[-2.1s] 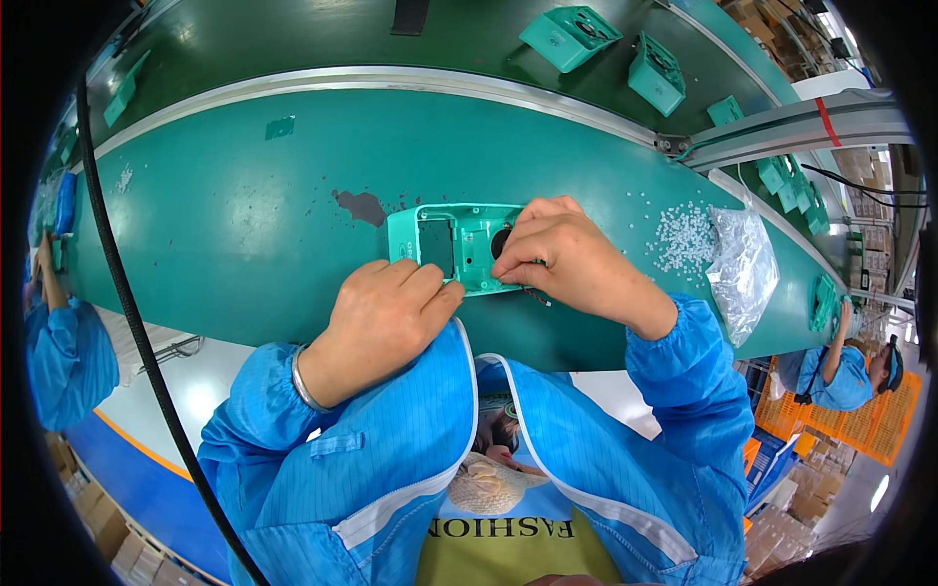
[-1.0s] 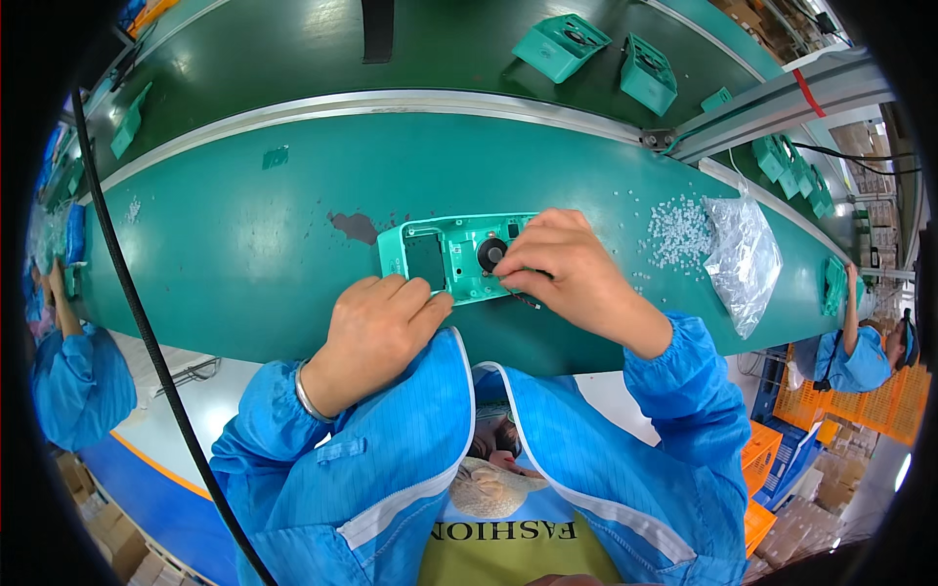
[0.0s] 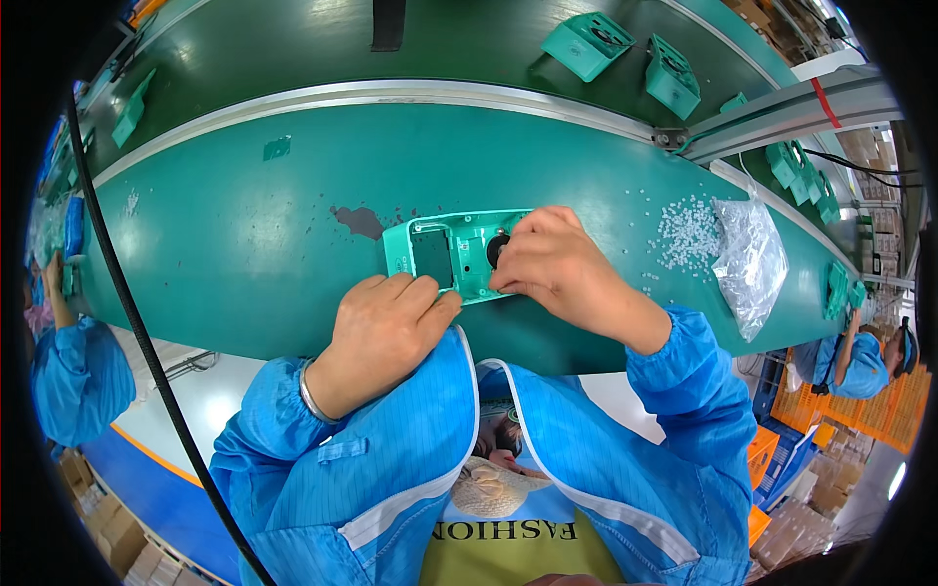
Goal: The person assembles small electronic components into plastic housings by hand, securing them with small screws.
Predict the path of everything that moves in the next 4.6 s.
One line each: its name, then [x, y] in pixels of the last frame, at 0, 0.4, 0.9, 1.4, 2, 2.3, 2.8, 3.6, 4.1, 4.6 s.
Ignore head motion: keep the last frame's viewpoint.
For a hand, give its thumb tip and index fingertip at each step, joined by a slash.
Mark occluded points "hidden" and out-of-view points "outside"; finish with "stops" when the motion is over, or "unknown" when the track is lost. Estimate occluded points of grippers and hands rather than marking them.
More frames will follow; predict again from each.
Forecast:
left hand: [444, 317]/[450, 302] [426, 319]/[439, 305] [424, 313]/[434, 299] [425, 315]/[438, 301] [432, 317]/[440, 303] [432, 321]/[439, 304] [431, 323]/[442, 303] [422, 316]/[432, 301] stops
right hand: [505, 291]/[502, 286] [568, 235]/[566, 224] [597, 224]/[597, 217] [596, 221]/[599, 215] [552, 257]/[556, 251] [498, 286]/[500, 280] [526, 271]/[519, 262] [571, 238]/[565, 228] [606, 213]/[605, 205] [596, 213]/[600, 207]

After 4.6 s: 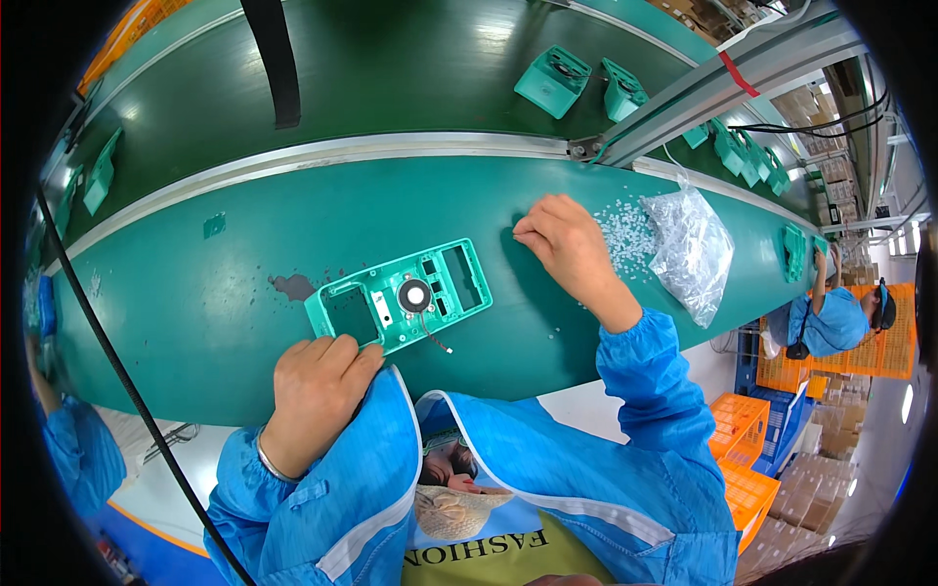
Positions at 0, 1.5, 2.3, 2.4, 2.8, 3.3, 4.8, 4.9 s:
green plastic housing with speaker: [399, 300] [382, 308] [374, 314] [374, 309] [376, 312] [377, 312] [472, 48] [469, 48]
left hand: [368, 368]/[372, 354] [374, 371]/[379, 355] [374, 374]/[381, 354] [374, 373]/[379, 353] [374, 374]/[380, 354] [375, 374]/[382, 354] [482, 66]/[478, 65] [501, 73]/[495, 69]
right hand: [522, 238]/[525, 231] [440, 321]/[434, 319] [438, 331]/[426, 323] [433, 330]/[424, 321] [429, 327]/[424, 322] [426, 329]/[422, 324] [635, 376]/[636, 368] [632, 366]/[632, 358]

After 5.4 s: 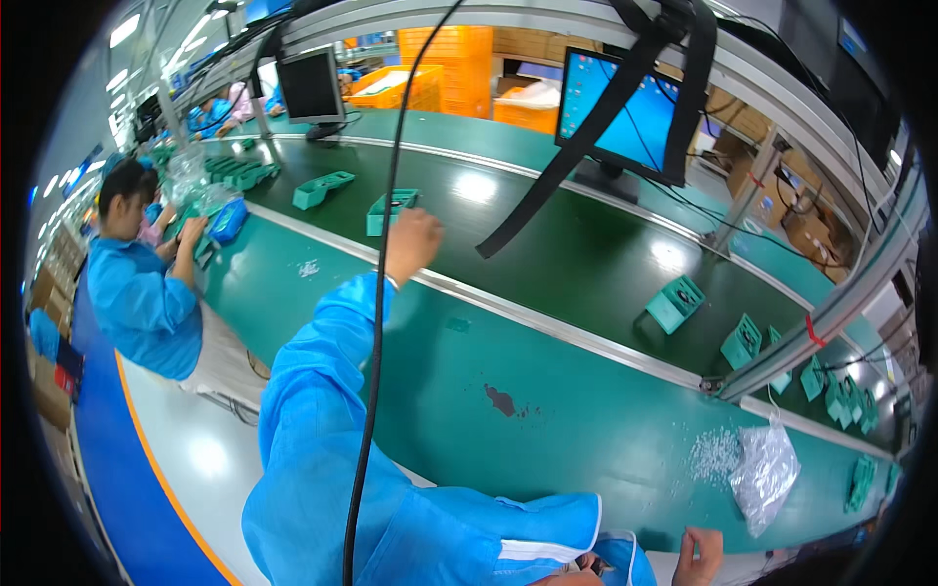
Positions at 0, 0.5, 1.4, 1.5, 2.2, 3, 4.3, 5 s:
green plastic housing with speaker: [388, 209] [411, 219] [599, 431] stops
left hand: [440, 229]/[434, 229] [391, 246]/[395, 228] [537, 472]/[563, 465] [537, 471]/[563, 464] [543, 474]/[567, 464] stops
right hand: [682, 542]/[685, 534] [688, 520]/[691, 515] [680, 433]/[683, 431] [679, 434]/[683, 432] [681, 435]/[683, 431] [646, 423]/[649, 419] [608, 435]/[603, 415] [681, 418]/[684, 418]

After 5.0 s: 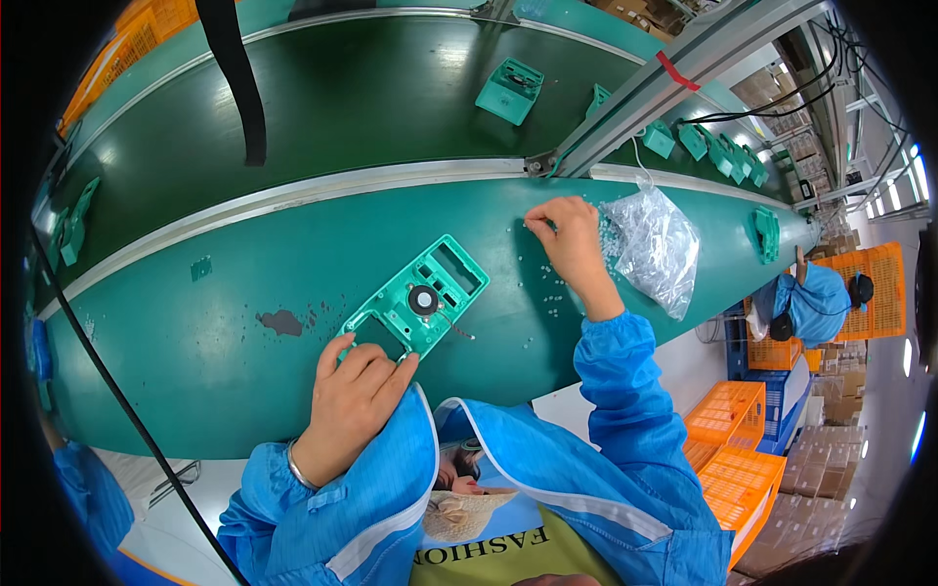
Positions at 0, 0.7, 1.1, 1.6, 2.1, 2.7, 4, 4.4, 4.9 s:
green plastic housing with speaker: [413, 306] [412, 307] [403, 312] [403, 313] [403, 314] [405, 317] [415, 90] stops
green plastic housing with speaker: [78, 221] [78, 221] [78, 221] [78, 221] [78, 221] [78, 221] [78, 221] [81, 233] [367, 320]
left hand: [392, 381]/[411, 360] [394, 384]/[413, 358] [393, 382]/[410, 359] [395, 382]/[410, 360] [395, 383]/[413, 362] [397, 385]/[413, 360] [120, 223]/[112, 216] [87, 258]/[83, 259] [319, 396]/[317, 382]
right hand: [527, 225]/[530, 223] [529, 224]/[530, 221] [460, 314]/[458, 307] [452, 332]/[446, 326] [456, 332]/[450, 326] [446, 331]/[444, 326] [514, 314]/[515, 301] [558, 282]/[561, 277] [527, 255]/[528, 253]

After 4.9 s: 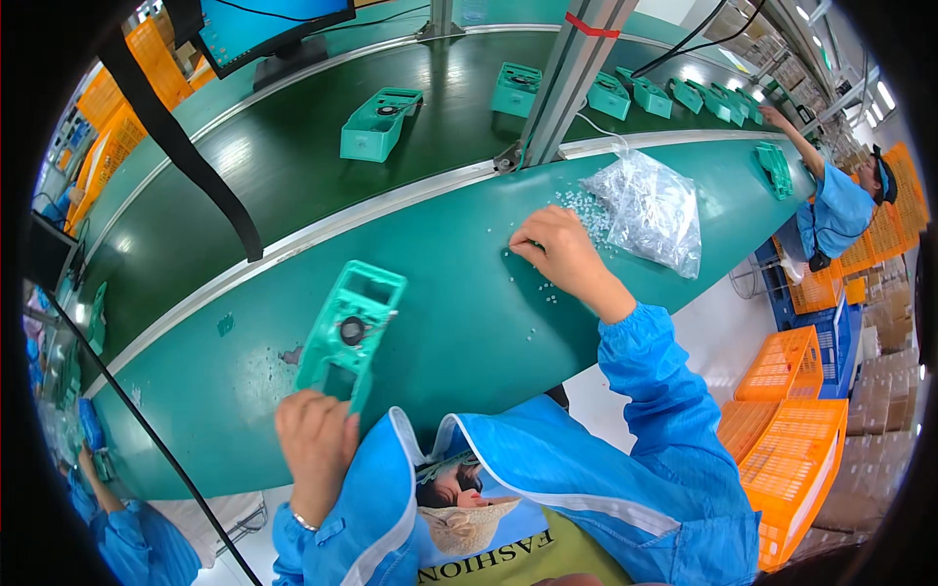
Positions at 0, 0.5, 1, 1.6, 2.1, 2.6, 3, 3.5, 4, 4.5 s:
green plastic housing with speaker: [349, 337] [392, 338] [389, 339] [383, 345] [379, 349] [383, 341] [390, 336] [391, 337] [387, 340] [377, 345]
left hand: [343, 418]/[337, 406] [391, 419]/[386, 405] [385, 416]/[386, 405] [400, 413]/[402, 404] [403, 412]/[405, 404] [400, 413]/[401, 404] [398, 410]/[401, 402] [399, 414]/[400, 403] [395, 414]/[398, 403] [385, 413]/[385, 399]
right hand: [516, 249]/[517, 247] [510, 246]/[511, 241] [508, 252]/[506, 250] [411, 293]/[411, 290] [410, 296]/[405, 293] [423, 317]/[402, 300] [497, 226]/[498, 219] [501, 228]/[503, 222] [500, 228]/[498, 225] [438, 340]/[431, 337]

